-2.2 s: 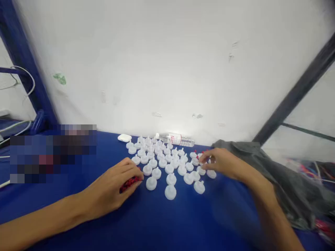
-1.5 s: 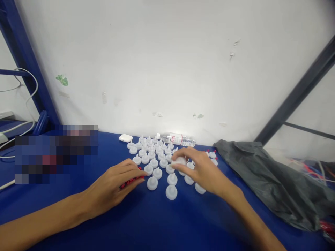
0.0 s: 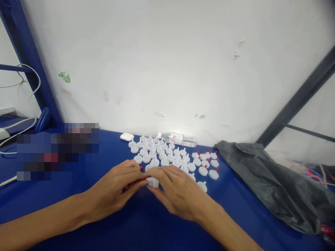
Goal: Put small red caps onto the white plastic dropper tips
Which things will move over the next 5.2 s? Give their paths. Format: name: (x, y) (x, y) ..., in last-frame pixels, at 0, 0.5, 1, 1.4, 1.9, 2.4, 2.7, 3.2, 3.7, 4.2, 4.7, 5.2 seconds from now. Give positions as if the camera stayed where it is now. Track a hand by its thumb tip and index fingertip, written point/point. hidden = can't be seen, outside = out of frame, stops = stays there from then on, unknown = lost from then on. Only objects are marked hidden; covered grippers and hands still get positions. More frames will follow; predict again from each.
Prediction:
white plastic dropper tip: (153, 182) (217, 145) (215, 165) (215, 166) (214, 167) stops
white plastic dropper tip: (202, 186) (202, 186) (202, 186) (202, 186) (194, 168) (155, 193) (156, 194) (153, 184) (150, 189) (150, 189) (150, 192) (153, 187)
small red cap: (145, 181) (212, 142) hidden hidden hidden hidden hidden hidden hidden hidden hidden hidden
small red cap: hidden hidden hidden hidden hidden (146, 187) (146, 185) (145, 180) hidden hidden hidden hidden
left hand: (144, 179)/(146, 187) (139, 181)/(142, 183) (140, 178)/(141, 187) (143, 179)/(144, 185) (143, 180)/(147, 182) (143, 188)/(149, 186) (147, 197)/(152, 197) (146, 182)/(149, 177) (141, 186)/(144, 194) (144, 188)/(138, 197) (140, 188)/(136, 203) (141, 185)/(143, 195)
right hand: (148, 191)/(142, 182) (211, 143)/(211, 143) (218, 165)/(218, 165) (206, 172)/(204, 169) (193, 164)/(200, 168) (140, 210)/(154, 191) (139, 213)/(157, 194) (146, 197)/(161, 195) (143, 199)/(150, 201) (145, 200)/(154, 202) (144, 204)/(147, 202) (150, 189)/(146, 188)

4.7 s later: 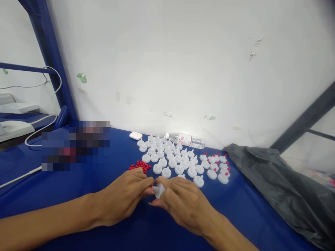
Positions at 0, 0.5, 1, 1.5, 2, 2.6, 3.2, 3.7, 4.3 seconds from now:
white plastic dropper tip: (159, 190) (161, 186) (221, 151) (222, 161) hidden hidden hidden hidden hidden
white plastic dropper tip: (199, 169) (199, 169) (199, 169) (199, 169) (199, 169) (199, 169) (202, 154) (177, 170) (164, 185)
small red cap: hidden hidden (216, 147) (217, 157) hidden hidden hidden hidden hidden
left hand: (149, 186)/(145, 200) (150, 183)/(151, 193) (147, 172)/(150, 180) (147, 172)/(155, 172) (147, 188)/(157, 158) (145, 178)/(151, 174) (144, 173)/(147, 179) (149, 171)/(155, 173) (156, 188)/(160, 188)
right hand: (153, 202)/(156, 200) (159, 188)/(156, 187) (216, 148)/(215, 149) (220, 157)/(217, 158) (218, 159)/(215, 159) (200, 165)/(200, 168) (197, 154)/(197, 156) (166, 181)/(168, 168) (151, 199)/(154, 180)

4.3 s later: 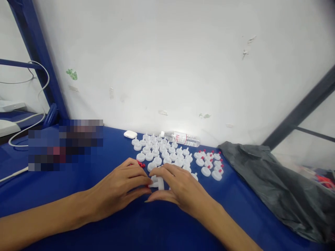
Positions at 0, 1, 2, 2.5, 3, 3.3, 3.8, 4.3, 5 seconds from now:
white plastic dropper tip: (159, 183) (156, 184) (157, 182) (156, 188) (156, 179) (188, 155) (198, 150) (194, 152) hidden
small red cap: hidden hidden (148, 179) (162, 168) (174, 159) (181, 154) (200, 146) hidden hidden
left hand: (150, 187)/(155, 186) (150, 183)/(154, 184) (146, 179)/(146, 187) (143, 180)/(143, 193) (146, 175)/(147, 186) (141, 169)/(143, 173) (139, 169)/(143, 171) (140, 171)/(143, 176) (140, 171)/(144, 176)
right hand: (145, 198)/(149, 179) (144, 192)/(144, 173) (149, 189)/(147, 177) (146, 193)/(143, 183) (154, 182)/(146, 175) (183, 153)/(179, 153) (200, 149)/(197, 148) (197, 151)/(193, 151) (193, 150)/(191, 149)

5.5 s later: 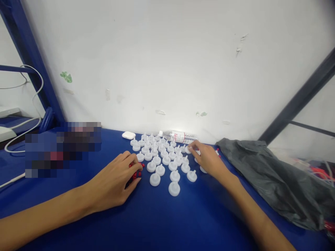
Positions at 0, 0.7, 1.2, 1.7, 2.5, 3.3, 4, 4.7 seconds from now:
white plastic dropper tip: (188, 149) (154, 177) (153, 178) (153, 182) (152, 182) (189, 148) (187, 154) (188, 155)
small red cap: hidden (143, 175) (144, 177) (146, 180) hidden (183, 146) hidden hidden
left hand: (137, 176)/(139, 177) (139, 175)/(147, 176) (143, 175)/(148, 178) (144, 179)/(149, 184) (135, 185)/(137, 200) (140, 170)/(145, 168) (139, 170)/(143, 171) (141, 170)/(144, 175)
right hand: (189, 149)/(187, 149) (150, 183)/(150, 173) (150, 183)/(149, 173) (146, 189)/(148, 178) (145, 190)/(142, 184) (185, 147)/(185, 146) (182, 149)/(178, 148) (184, 145)/(180, 146)

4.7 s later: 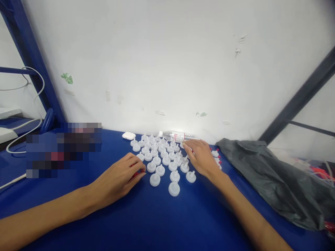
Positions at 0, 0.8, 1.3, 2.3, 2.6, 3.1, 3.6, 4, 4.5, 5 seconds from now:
white plastic dropper tip: (185, 160) (152, 180) (150, 180) (199, 144) (194, 158) hidden hidden hidden hidden (197, 160)
white plastic dropper tip: (191, 176) (191, 176) (191, 176) (191, 176) (191, 176) (191, 176) (191, 178) (186, 167) (175, 166) (158, 180)
small red cap: hidden (145, 176) (143, 178) (195, 139) (193, 153) hidden hidden hidden hidden hidden
left hand: (142, 171)/(144, 175) (144, 176)/(147, 176) (140, 174)/(146, 183) (140, 175)/(145, 173) (138, 173)/(138, 175) (137, 172)/(138, 176) (136, 173)/(138, 180) (140, 177)/(147, 176) (141, 178)/(144, 181) (145, 180)/(147, 182)
right hand: (184, 145)/(180, 146) (151, 184)/(144, 181) (153, 185)/(148, 189) (203, 144)/(193, 141) (197, 157)/(189, 158) (189, 160)/(190, 166) (191, 187)/(190, 176) (186, 173)/(187, 168) (173, 172)/(169, 162) (156, 187)/(152, 173)

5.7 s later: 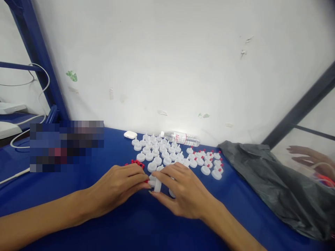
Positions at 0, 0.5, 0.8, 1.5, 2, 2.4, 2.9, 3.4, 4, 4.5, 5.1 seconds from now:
white plastic dropper tip: (156, 184) (153, 187) (154, 184) (198, 170) (198, 179) stops
white plastic dropper tip: (186, 168) (186, 168) (186, 168) (186, 168) (186, 170) (168, 174) (159, 183) (155, 182) (155, 184) (184, 164) (187, 175)
small red cap: (147, 182) (167, 174) (176, 171) (197, 163) (199, 166) (200, 169) (202, 175) (202, 175) (202, 175) hidden hidden
small red cap: hidden hidden hidden hidden hidden hidden hidden (147, 178) (169, 167) (185, 159) (190, 170)
right hand: (151, 191)/(149, 178) (148, 195)/(147, 185) (148, 190)/(146, 183) (196, 164)/(198, 170) (187, 167)/(187, 169) (162, 180)/(163, 173) (147, 197)/(153, 180) (153, 189)/(146, 180) (153, 186)/(144, 186) (182, 161)/(182, 162) (186, 161)/(185, 165)

